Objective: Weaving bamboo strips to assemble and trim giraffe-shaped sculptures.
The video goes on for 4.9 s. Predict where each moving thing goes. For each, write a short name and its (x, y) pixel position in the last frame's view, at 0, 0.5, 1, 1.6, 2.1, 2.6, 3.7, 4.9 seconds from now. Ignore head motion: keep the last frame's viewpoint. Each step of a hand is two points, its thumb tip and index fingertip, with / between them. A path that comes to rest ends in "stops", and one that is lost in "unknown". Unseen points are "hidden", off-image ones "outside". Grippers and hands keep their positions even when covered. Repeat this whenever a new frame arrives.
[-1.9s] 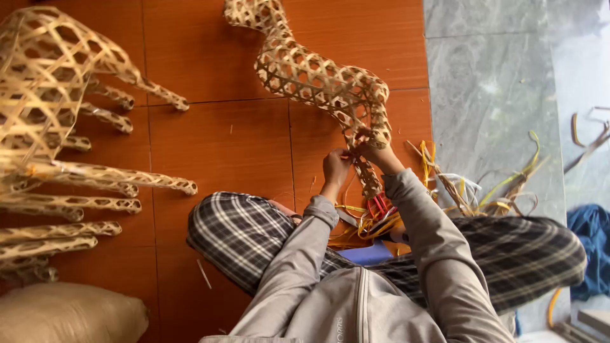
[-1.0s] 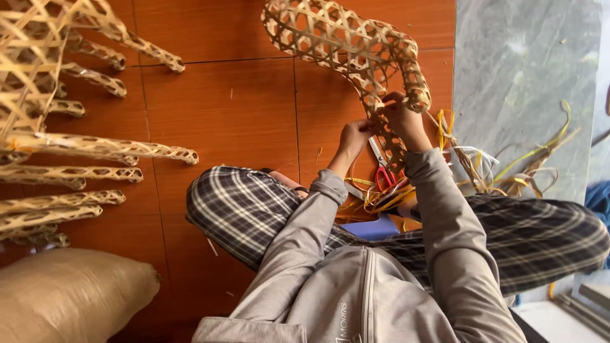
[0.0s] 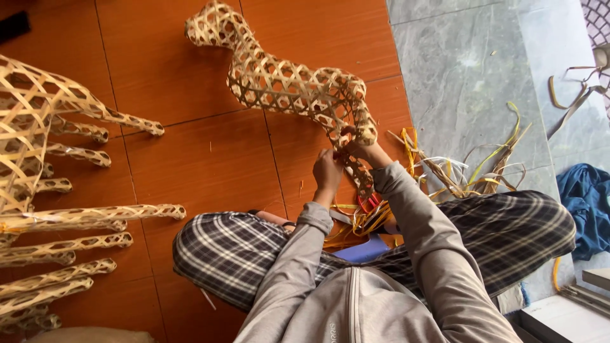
left hand: (343, 155)/(339, 155) (338, 160)/(337, 155) (338, 161)/(333, 161) (328, 148)/(331, 158) (338, 157)/(337, 155) (334, 154)/(332, 155) stops
right hand: (338, 146)/(340, 131) (335, 141)/(329, 121) (342, 156)/(341, 149) (337, 162)/(339, 155) (335, 155)/(333, 153) (333, 161)/(333, 158) (337, 151)/(334, 146) (335, 156)/(333, 147)

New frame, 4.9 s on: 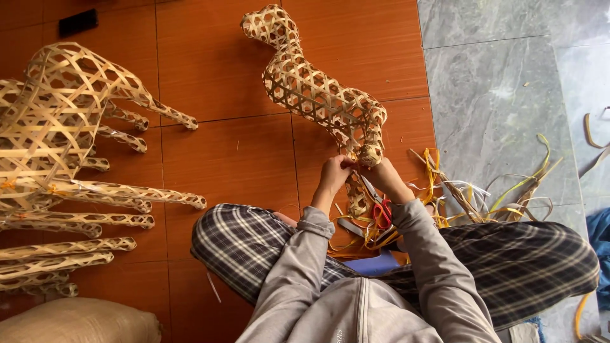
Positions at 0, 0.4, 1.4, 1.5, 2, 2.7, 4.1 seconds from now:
woven bamboo giraffe sculpture in progress: (318, 96) (318, 101) (321, 92) (322, 92) (321, 94) (324, 97) (316, 82)
red-handled scissors: (379, 205) (379, 205) (379, 205) (379, 205) (379, 205) hidden (379, 178)
left hand: (354, 166)/(355, 163) (352, 169)/(350, 166) (344, 160)/(347, 149) (345, 161)/(345, 149) (343, 159)/(344, 150) (347, 165)/(347, 162) (330, 149)/(336, 148)
right hand: (356, 166)/(355, 158) (358, 163)/(357, 154) (352, 168)/(350, 160) (351, 164)/(348, 157) (345, 166)/(345, 163) (340, 153)/(338, 152) (378, 189)/(390, 179)

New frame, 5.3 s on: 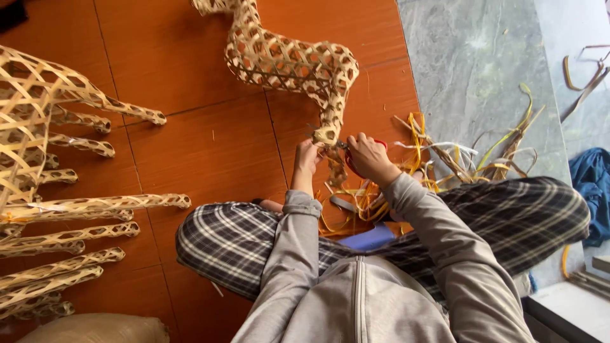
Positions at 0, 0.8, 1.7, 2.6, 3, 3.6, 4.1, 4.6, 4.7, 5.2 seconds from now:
woven bamboo giraffe sculpture in progress: (286, 65) (294, 72) (298, 71) (295, 69) (293, 63) (290, 53) (306, 63) (305, 72) (310, 73) (309, 76)
red-handled scissors: (349, 150) (351, 112) (360, 108) (359, 104) (370, 127) (357, 104) (374, 138) (379, 137) stops
left hand: (321, 138)/(324, 136) (334, 144)/(336, 148) (341, 146)/(347, 147) (347, 144)/(354, 146) (330, 136)/(334, 140) (315, 130)/(315, 136) (319, 129)/(323, 133) (327, 136)/(329, 136) (327, 134)/(330, 137) (331, 146)/(331, 139)
right hand: (346, 154)/(353, 143) (355, 131)/(365, 119) (355, 125)/(371, 125) (360, 125)/(367, 117) (366, 136)/(372, 131) (352, 106)/(350, 118) (370, 143)/(384, 127) (327, 149)/(331, 143) (325, 149)/(332, 146) (358, 132)/(363, 132)

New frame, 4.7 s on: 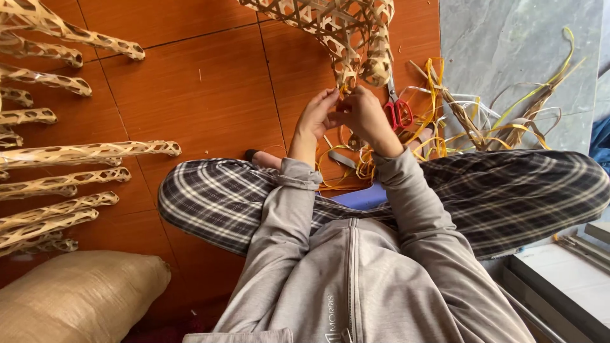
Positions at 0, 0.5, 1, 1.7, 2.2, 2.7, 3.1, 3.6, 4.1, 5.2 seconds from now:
woven bamboo giraffe sculpture in progress: (319, 11) (318, 15) (316, 10) (315, 7) (311, 5) outside outside outside outside outside
left hand: (335, 92)/(339, 95) (339, 105)/(340, 96) (344, 110)/(347, 97) (349, 103)/(356, 101) (334, 93)/(332, 96) (329, 85)/(335, 91) (340, 93)/(344, 96) (343, 95)/(342, 95) (346, 97)/(348, 88) (341, 88)/(337, 99)
right hand: (333, 113)/(341, 109) (374, 94)/(380, 93) (372, 97)/(374, 103) (360, 105)/(371, 105) (366, 94)/(364, 92) (359, 92)/(360, 90) (332, 116)/(329, 110) (352, 100)/(357, 94) (349, 100)/(353, 92) (363, 86)/(365, 91)

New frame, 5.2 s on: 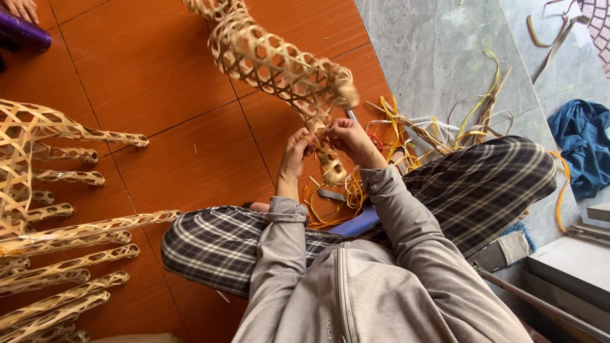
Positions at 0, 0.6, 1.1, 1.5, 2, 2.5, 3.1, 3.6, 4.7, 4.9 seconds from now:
woven bamboo giraffe sculpture in progress: (274, 67) (285, 72) (283, 67) (286, 68) (288, 69) (288, 68) (290, 69) (290, 71) (284, 65) (285, 74)
left hand: (312, 134)/(310, 142) (316, 136)/(315, 141) (323, 146)/(323, 144) (321, 148)/(324, 139) (318, 139)/(321, 138) (318, 145)/(302, 118) (320, 149)/(319, 146) (320, 150)/(320, 152) (324, 142)/(325, 143) (325, 140)/(327, 141)
right hand: (329, 128)/(331, 132) (320, 142)/(324, 141) (332, 129)/(330, 126) (324, 147)/(320, 144) (317, 153)/(320, 142) (321, 147)/(320, 142) (323, 145)/(323, 148) (325, 142)/(326, 135) (310, 174)/(309, 173) (322, 149)/(321, 156)

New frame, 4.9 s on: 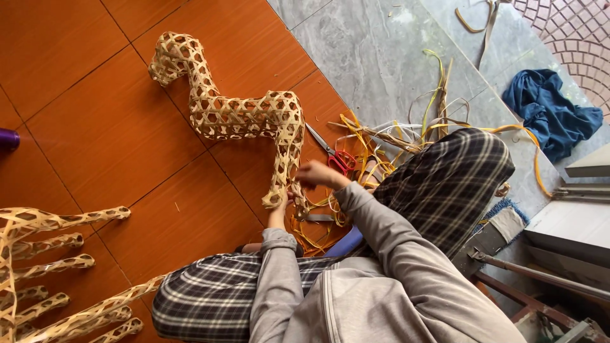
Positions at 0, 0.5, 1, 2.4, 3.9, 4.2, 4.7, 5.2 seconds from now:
woven bamboo giraffe sculpture in progress: (240, 116) (237, 107) (239, 103) (246, 100) (244, 110) stops
red-handled scissors: (334, 154) (333, 150) (331, 158) (310, 189) (339, 163) stops
loose woven bamboo leg tube: (402, 144) (402, 144) (402, 144) (402, 144) (417, 138) (403, 131) (500, 27) (328, 132)
left hand: (295, 166)/(297, 167) (286, 175)/(288, 175) (281, 171)/(285, 175) (292, 171)/(296, 174) (329, 198)/(328, 204) (334, 200)/(332, 205) (338, 194)/(337, 192) (315, 161)/(305, 143)
right hand: (294, 175)/(296, 182) (334, 166)/(336, 157) (341, 172)/(340, 155) (309, 170)/(306, 196) (395, 125)/(397, 126) (391, 128)/(390, 128) (461, 76)/(471, 74) (327, 130)/(322, 122)

